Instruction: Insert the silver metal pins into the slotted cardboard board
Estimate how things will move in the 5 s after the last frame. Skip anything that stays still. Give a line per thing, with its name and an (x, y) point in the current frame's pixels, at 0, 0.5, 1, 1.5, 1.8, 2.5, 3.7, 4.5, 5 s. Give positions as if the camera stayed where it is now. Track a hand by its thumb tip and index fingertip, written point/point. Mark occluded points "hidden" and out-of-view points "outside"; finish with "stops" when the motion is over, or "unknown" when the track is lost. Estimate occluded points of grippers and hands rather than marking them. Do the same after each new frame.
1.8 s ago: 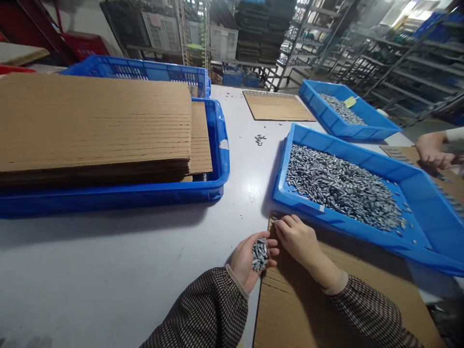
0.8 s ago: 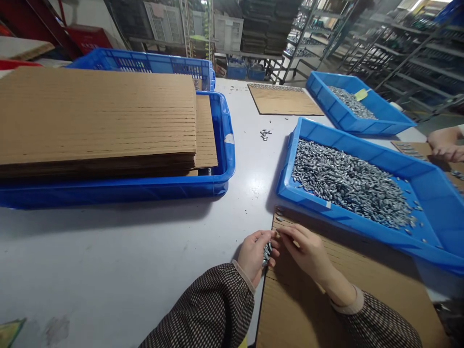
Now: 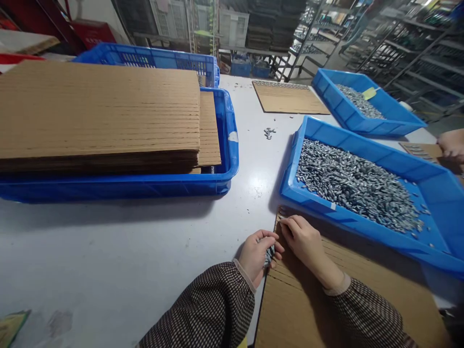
handful of silver metal pins: (270, 254) (269, 254) (268, 249) (264, 244) (267, 254) (270, 254) stops
silver metal pin: hidden hidden hidden (281, 243) (286, 232) (281, 226) (285, 220) (283, 222) (282, 225)
left hand: (276, 239)/(276, 238) (272, 232)/(275, 235) (277, 234)/(273, 241) (283, 240)/(277, 243) (271, 229)/(275, 235) (272, 239)/(277, 241) (276, 238)/(276, 241) stops
right hand: (284, 224)/(281, 226) (287, 226)/(282, 226) (281, 245)/(278, 241) (283, 247)/(281, 244) (289, 236)/(286, 234) (289, 233)/(280, 230) (290, 223)/(284, 221) (288, 228)/(281, 224) (290, 232)/(280, 230)

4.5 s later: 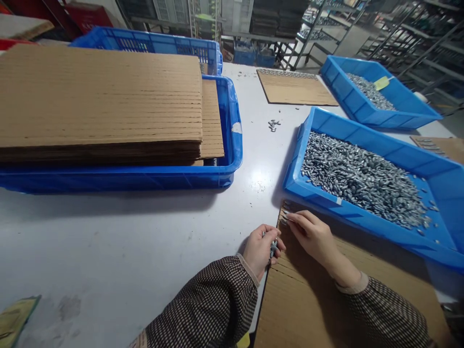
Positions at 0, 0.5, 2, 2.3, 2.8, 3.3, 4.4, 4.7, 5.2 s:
handful of silver metal pins: (273, 247) (273, 248) (271, 248) (270, 249) (267, 253) (266, 255) (241, 232) (246, 237) (256, 246)
silver metal pin: hidden hidden hidden hidden hidden hidden hidden (271, 269) (282, 230)
left hand: (278, 231)/(278, 234) (278, 230)/(278, 233) (278, 234)/(277, 232) (286, 236)/(283, 234) (278, 236)/(274, 236) (274, 243)/(272, 238) (242, 213)/(245, 218) (250, 222)/(255, 221) (262, 228)/(268, 228)
right hand: (291, 222)/(284, 217) (292, 226)/(282, 224) (288, 237)/(282, 235) (290, 243)/(284, 233) (299, 237)/(294, 233) (286, 228)/(281, 228) (261, 284)/(257, 284) (277, 272)/(274, 274) (289, 237)/(279, 233)

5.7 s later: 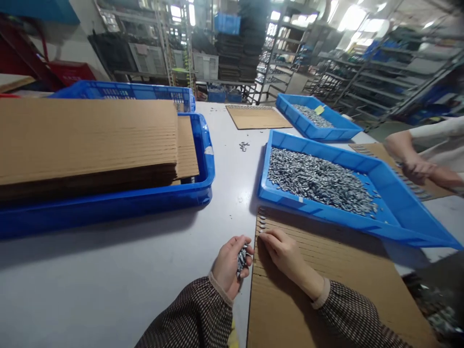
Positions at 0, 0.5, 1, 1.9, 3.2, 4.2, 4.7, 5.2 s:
handful of silver metal pins: (241, 260) (241, 259) (243, 260) (245, 261) (246, 242) hidden hidden hidden
left hand: (246, 236)/(249, 241) (249, 236)/(248, 240) (250, 237)/(251, 244) (251, 239)/(252, 245) (256, 239)/(257, 243) stops

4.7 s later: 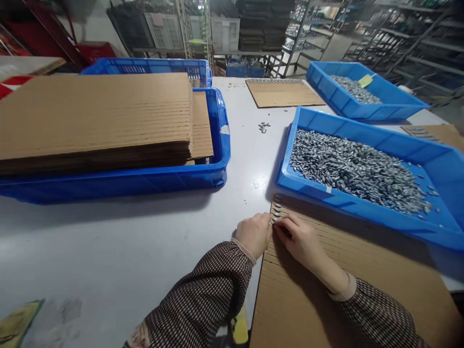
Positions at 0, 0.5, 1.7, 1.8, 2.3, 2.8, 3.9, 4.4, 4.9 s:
handful of silver metal pins: hidden hidden hidden (261, 218) (256, 233) (258, 254) (254, 245) (252, 244) (250, 241)
left hand: (270, 226)/(267, 225) (269, 225)/(267, 223) (269, 224)/(269, 223) (267, 220)/(267, 221) (272, 234)/(269, 235) (268, 241)/(270, 248) (261, 236)/(262, 234) (261, 235)/(263, 233) (264, 240)/(263, 235)
right hand: (279, 226)/(277, 229) (279, 228)/(277, 229) (281, 228)/(275, 227) (282, 228)/(275, 228) (279, 232)/(273, 223) (284, 244)/(274, 235) (277, 236)/(275, 236) stops

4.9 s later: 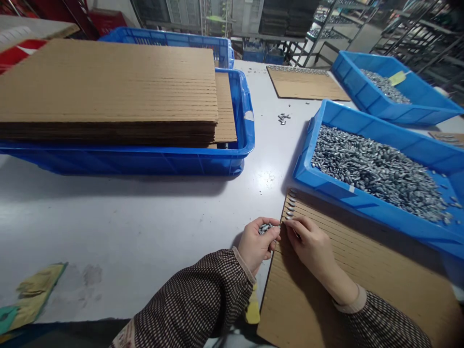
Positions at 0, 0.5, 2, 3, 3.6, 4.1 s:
handful of silver metal pins: (265, 229) (266, 232) (261, 232) (267, 243) (262, 235) (266, 240)
left hand: (281, 230)/(279, 225) (276, 226)/(274, 224) (265, 216)/(267, 219) (279, 227)/(280, 226) (272, 222)/(269, 222) (273, 231)/(273, 225)
right hand: (291, 227)/(284, 225) (294, 230)/(287, 223) (292, 236)/(282, 232) (288, 236)/(283, 230) (292, 241)/(281, 236) (293, 242)/(283, 236)

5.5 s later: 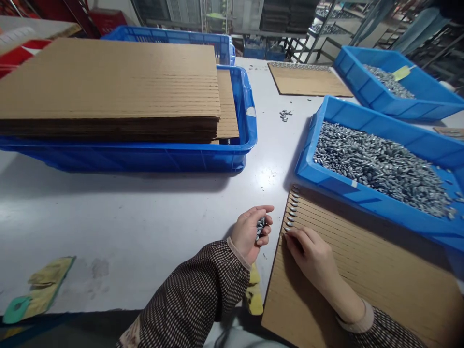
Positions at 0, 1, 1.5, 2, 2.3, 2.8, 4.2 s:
handful of silver metal pins: (260, 227) (266, 232) (266, 232) (265, 231) (268, 235) (243, 213) (265, 234)
silver metal pin: hidden hidden hidden hidden (285, 228) (289, 241) (284, 237)
left hand: (267, 212)/(271, 209) (276, 220)/(273, 218) (277, 220)/(275, 218) (277, 223)/(274, 219) (287, 226)/(281, 224) (246, 197)/(249, 198) (277, 218)/(279, 215)
right hand: (290, 238)/(287, 239) (295, 241)/(288, 239) (292, 239)/(286, 238) (295, 240)/(290, 235) (291, 233)/(285, 225) (300, 249)/(292, 248) (294, 246)/(281, 241)

